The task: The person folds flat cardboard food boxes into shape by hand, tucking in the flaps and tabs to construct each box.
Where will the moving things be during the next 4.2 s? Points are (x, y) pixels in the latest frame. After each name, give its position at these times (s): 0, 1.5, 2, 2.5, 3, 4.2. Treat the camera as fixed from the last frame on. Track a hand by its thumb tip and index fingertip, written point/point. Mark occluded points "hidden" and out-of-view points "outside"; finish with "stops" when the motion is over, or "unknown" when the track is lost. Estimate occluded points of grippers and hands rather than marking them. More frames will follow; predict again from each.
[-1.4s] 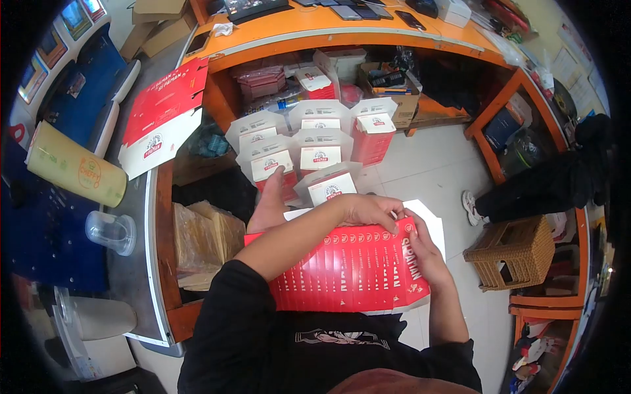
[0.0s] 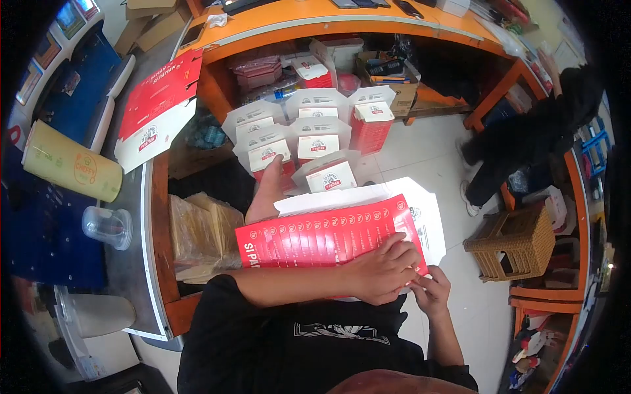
stack of flat red and white box blanks: (337, 239) (340, 240) (333, 250) (330, 261) (335, 261) (334, 256)
left hand: (401, 286)/(411, 274) (402, 282)/(421, 239) (384, 216)/(367, 169) (386, 232)/(352, 224) (395, 235)/(360, 221) (389, 224)/(360, 221)
right hand: (407, 283)/(413, 273) (432, 275)/(428, 255) (412, 225)/(419, 205) (385, 231)/(387, 216) (396, 232)/(403, 225) (414, 264)/(400, 243)

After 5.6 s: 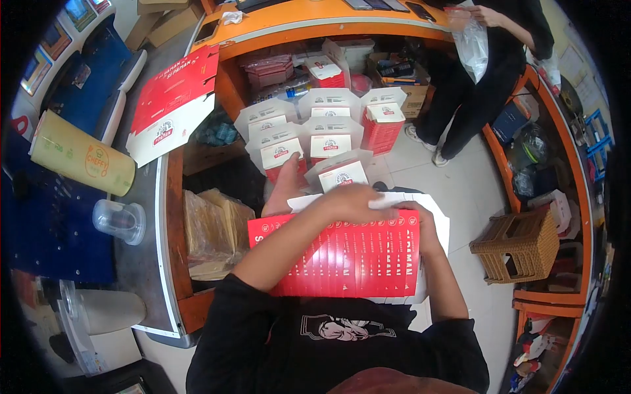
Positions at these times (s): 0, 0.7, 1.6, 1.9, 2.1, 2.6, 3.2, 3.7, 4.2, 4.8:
stack of flat red and white box blanks: (345, 253) (348, 251) (350, 261) (336, 273) stops
red and white cardboard food box: (174, 102) (176, 95) (164, 65) (136, 26) (251, 42) (443, 103) (420, 126) (409, 88) (469, 123) (479, 124)
left hand: (393, 220)/(378, 205) (205, 123)/(193, 111) (142, 85)/(137, 95) (121, 51)/(117, 55) (241, 29)/(236, 49) (345, 118)/(327, 110) (350, 111)/(393, 114) (367, 107)/(365, 81) (440, 153)/(449, 104) (428, 28)/(414, 8)
right hand: (393, 225)/(397, 207) (404, 223)/(404, 212) (414, 225)/(410, 205) (447, 210)/(443, 184) (419, 210)/(433, 169) (501, 207)/(505, 188) (453, 234)/(463, 209) (431, 203)/(439, 186) (510, 163)/(550, 110) (489, 179)/(494, 137)

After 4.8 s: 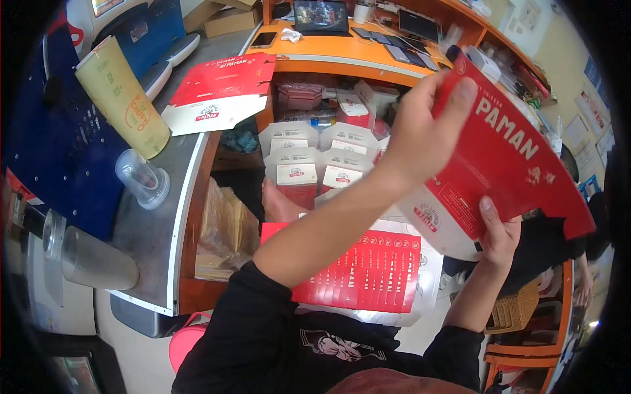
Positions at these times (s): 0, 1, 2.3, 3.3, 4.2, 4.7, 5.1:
red and white cardboard food box: (488, 158) (452, 221) (472, 190) (437, 185) (468, 227) (494, 173) (483, 163)
left hand: (472, 92)/(462, 77) (417, 228)/(426, 211) (466, 252)/(481, 244) (445, 265)/(467, 248) (470, 283)/(483, 265) (502, 172)/(505, 162) (487, 148)/(489, 135)
right hand: (489, 202)/(495, 174) (513, 195)/(502, 167) (500, 269)/(529, 277) (478, 267)/(484, 257) (486, 249)/(487, 229) (437, 255)/(465, 248) (454, 233)/(463, 224)

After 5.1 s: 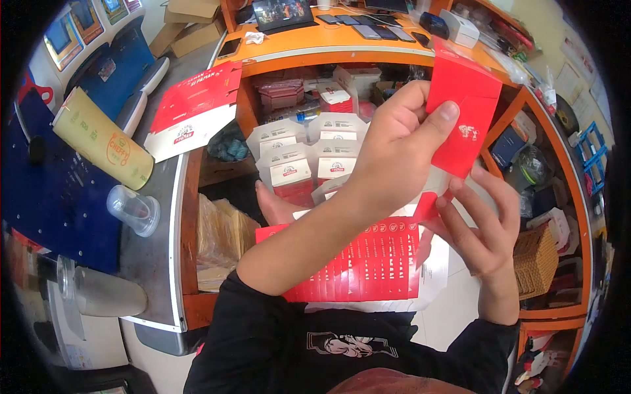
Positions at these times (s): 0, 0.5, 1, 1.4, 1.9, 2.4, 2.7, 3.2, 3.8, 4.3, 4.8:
red and white cardboard food box: (456, 128) (438, 128) (440, 128) (448, 145) (445, 239) (436, 242) (445, 171) (413, 184) (414, 179) (404, 197) (403, 196)
left hand: (452, 109)/(456, 94) (464, 172)/(474, 146) (476, 164)/(479, 151) (462, 192)/(466, 165) (434, 284)/(444, 269) (433, 226)/(449, 217) (430, 263)/(439, 241) (399, 242)/(398, 236) (404, 213)/(400, 213) (390, 243)/(395, 244) (401, 245)/(400, 240)
right hand: (440, 212)/(445, 202) (456, 205)/(465, 194) (453, 205)/(465, 200) (448, 231)/(500, 189) (440, 262)/(489, 178) (446, 286)/(459, 193) (470, 164)/(441, 154) (453, 212)/(457, 184) (456, 194)/(450, 195) (421, 244)/(422, 215) (431, 229)/(433, 209)

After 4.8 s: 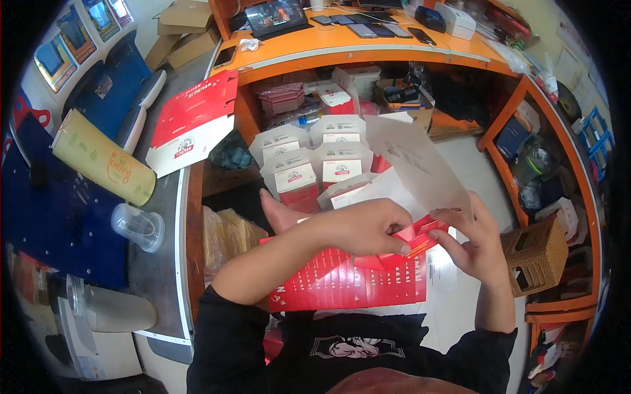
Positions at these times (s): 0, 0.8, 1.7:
red and white cardboard food box: (406, 202) (392, 159) (422, 159)
left hand: (406, 253)/(405, 246) (420, 162)/(423, 154) (430, 138)/(438, 142)
right hand: (436, 235)/(438, 214) (407, 233)/(425, 193) (449, 218)/(457, 211)

